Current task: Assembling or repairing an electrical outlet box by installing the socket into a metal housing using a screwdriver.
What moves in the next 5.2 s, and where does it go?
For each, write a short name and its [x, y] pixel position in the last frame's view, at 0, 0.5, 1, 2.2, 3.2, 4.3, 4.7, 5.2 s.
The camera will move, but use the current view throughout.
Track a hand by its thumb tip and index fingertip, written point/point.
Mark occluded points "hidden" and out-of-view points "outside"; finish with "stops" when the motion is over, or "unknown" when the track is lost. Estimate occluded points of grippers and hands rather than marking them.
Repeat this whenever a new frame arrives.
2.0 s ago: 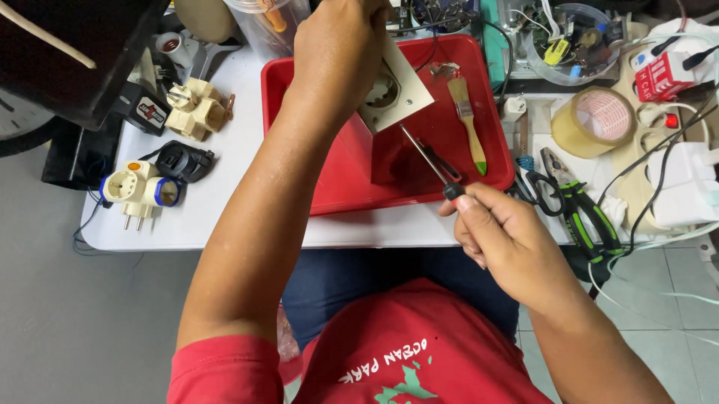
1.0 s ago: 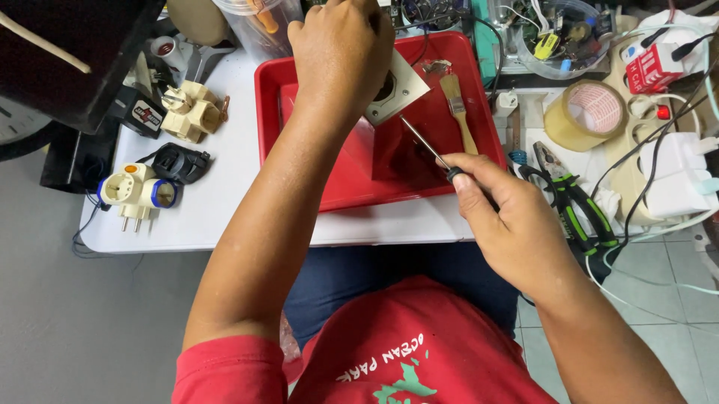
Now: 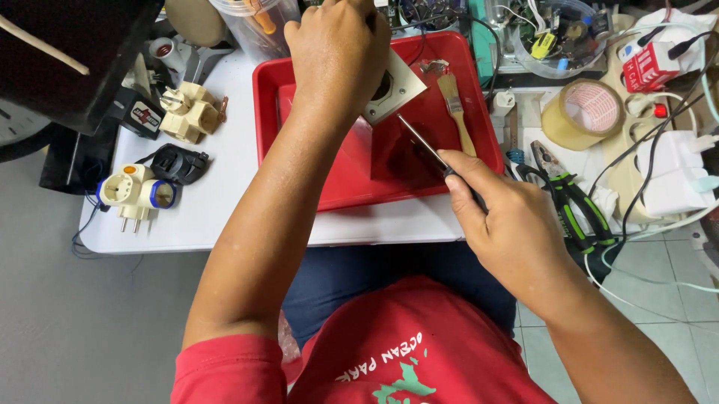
red metal outlet box with cream double socket: [380, 103] [376, 104] [381, 105] [375, 102] [356, 93] stops
left hand: [368, 16]/[362, 27] [367, 15]/[368, 36] [375, 15]/[369, 34] [375, 7]/outside [464, 160]/[478, 159] [306, 15]/[337, 6] stops
right hand: [454, 184]/[443, 155] [451, 172]/[439, 150] [473, 175]/[456, 162] [454, 179]/[471, 176] [496, 203]/[488, 177] [463, 210]/[475, 178] [478, 193]/[481, 169] [468, 185]/[479, 165]

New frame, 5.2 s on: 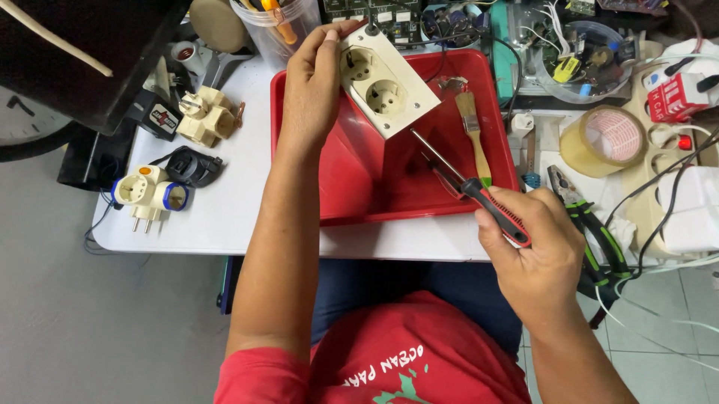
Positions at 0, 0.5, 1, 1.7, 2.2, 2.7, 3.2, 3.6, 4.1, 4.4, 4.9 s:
left hand: [331, 34]/[364, 24] [330, 34]/[362, 27] [331, 35]/[363, 26] [333, 35]/[365, 26] [333, 35]/[366, 24] [333, 35]/[366, 23] [335, 34]/[368, 24] [334, 34]/[367, 22] [336, 33]/[369, 23] [339, 33]/[329, 0] [423, 125]/[427, 122]
right hand: [484, 210]/[496, 192] [484, 210]/[471, 217] [471, 210]/[493, 189] [510, 191]/[485, 234] [489, 202]/[505, 189] [496, 208]/[493, 212] [472, 207]/[508, 187] [493, 204]/[501, 194] [486, 201]/[495, 188] [493, 202]/[497, 194] [490, 200]/[506, 187]

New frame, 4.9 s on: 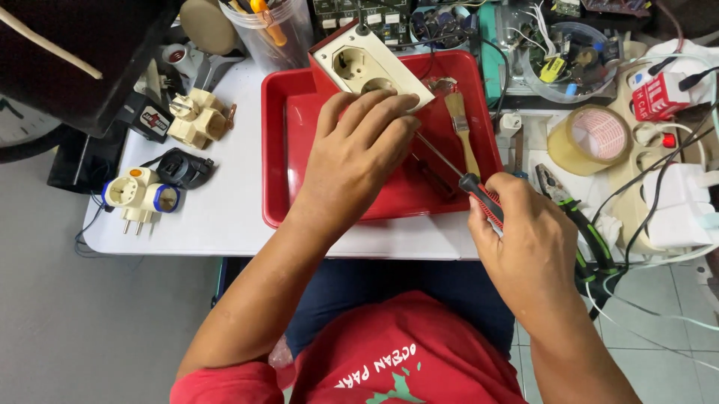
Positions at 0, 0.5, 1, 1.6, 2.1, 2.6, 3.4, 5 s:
large red and black screwdriver: [469, 182] [478, 179] [533, 189] [513, 195] [509, 197] [517, 199] [512, 200] [452, 197]
red metal outlet box with cream double socket: [373, 94] [373, 94] [373, 94] [373, 94] [373, 94] [373, 94] [373, 94] [391, 133]
left hand: [408, 125]/[412, 123] [417, 123]/[414, 126] [354, 147]/[355, 146] [289, 175]/[295, 180] [285, 154]/[294, 152] [278, 97]/[283, 102] [277, 141]/[278, 133] [450, 54]/[410, 43]
right hand: [477, 199]/[492, 186] [491, 195]/[500, 184] [525, 208]/[544, 188] [511, 214]/[524, 194] [508, 216]/[520, 199] [514, 217]/[527, 202] [513, 220]/[523, 196] [461, 210]/[455, 213]

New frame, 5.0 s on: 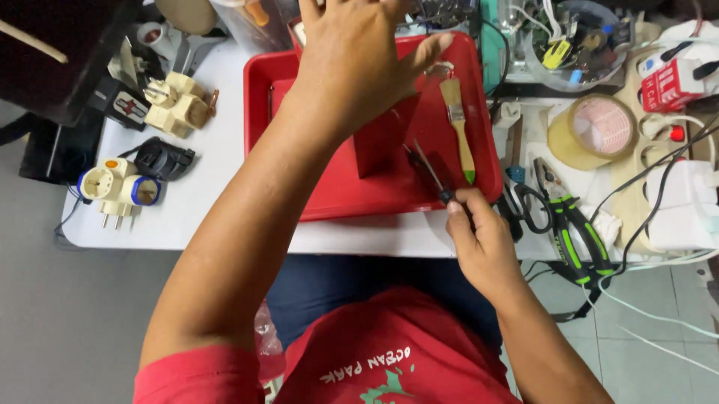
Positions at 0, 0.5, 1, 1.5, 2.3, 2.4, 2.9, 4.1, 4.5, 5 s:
red metal outlet box with cream double socket: [380, 129] [380, 130] [375, 151] [379, 147] [376, 144] [376, 144] [376, 146] [376, 145] [372, 137] [373, 136]
left hand: [445, 43]/[402, 29] [436, 44]/[386, 72] [461, 100]/[400, 40] [438, 87]/[402, 63] [443, 82]/[401, 76] [442, 81]/[399, 75] [444, 83]/[400, 72] [443, 79]/[397, 76] [448, 78]/[397, 72] [449, 78]/[396, 70]
right hand: [455, 210]/[449, 213] [448, 207]/[439, 212] [450, 209]/[443, 218] [453, 208]/[441, 217] [449, 206]/[431, 209] [449, 204]/[430, 206] [448, 204]/[428, 207] [453, 193]/[423, 205] [451, 182]/[445, 204] [444, 189]/[451, 197]

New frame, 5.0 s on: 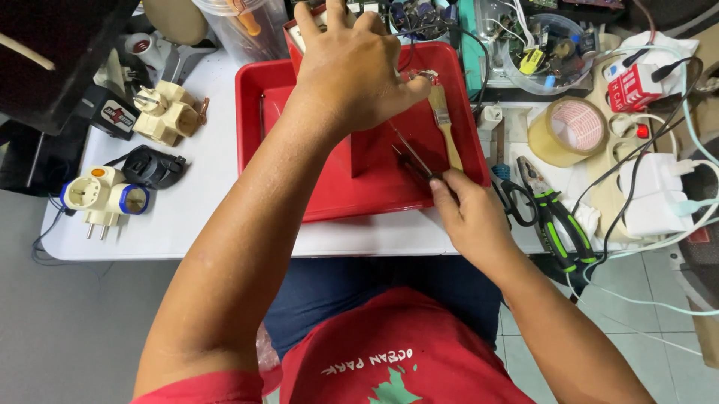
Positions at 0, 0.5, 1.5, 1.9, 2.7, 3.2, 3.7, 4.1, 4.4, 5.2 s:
red metal outlet box with cream double socket: [366, 135] [366, 136] [368, 140] [366, 140] [353, 94] stops
left hand: [437, 78]/[386, 73] [431, 78]/[384, 77] [433, 77]/[384, 78] [443, 64]/[405, 37] [386, 102]/outside [384, 100]/outside [385, 100]/outside [386, 97]/outside stops
right hand: [435, 186]/[442, 194] [449, 187]/[448, 194] [441, 194]/[452, 201] [445, 192]/[448, 190] [444, 188]/[445, 209] [445, 186]/[442, 198] [446, 177]/[424, 198] [433, 183]/[449, 184] [450, 184]/[441, 202] [441, 187]/[448, 169]

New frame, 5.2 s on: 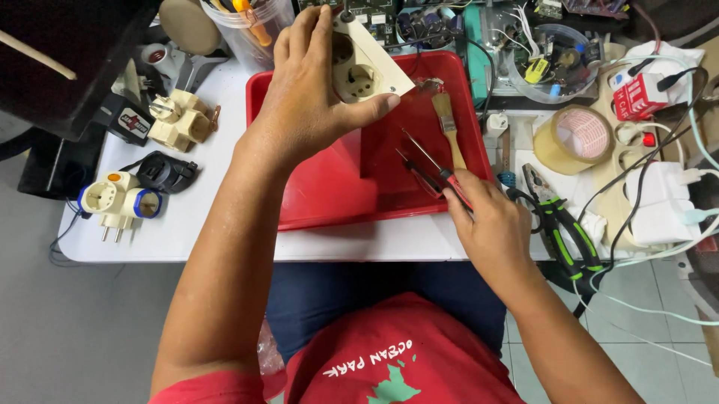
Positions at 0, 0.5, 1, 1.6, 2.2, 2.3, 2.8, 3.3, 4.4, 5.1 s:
left hand: [394, 102]/[332, 3] [394, 103]/[332, 2] [393, 105]/[333, 6] [394, 105]/[331, 3] [394, 105]/outside [394, 105]/[333, 0] [392, 103]/[332, 2] [393, 89]/outside [427, 168]/[414, 128] [425, 168]/[412, 128]
right hand: [447, 192]/[454, 174] [466, 184]/[440, 200] [451, 198]/[461, 187] [458, 199]/[464, 181] [477, 180]/[449, 199] [475, 183]/[451, 203] [455, 199]/[457, 194] [463, 199]/[461, 188] [460, 192]/[462, 180] [458, 190]/[468, 177]

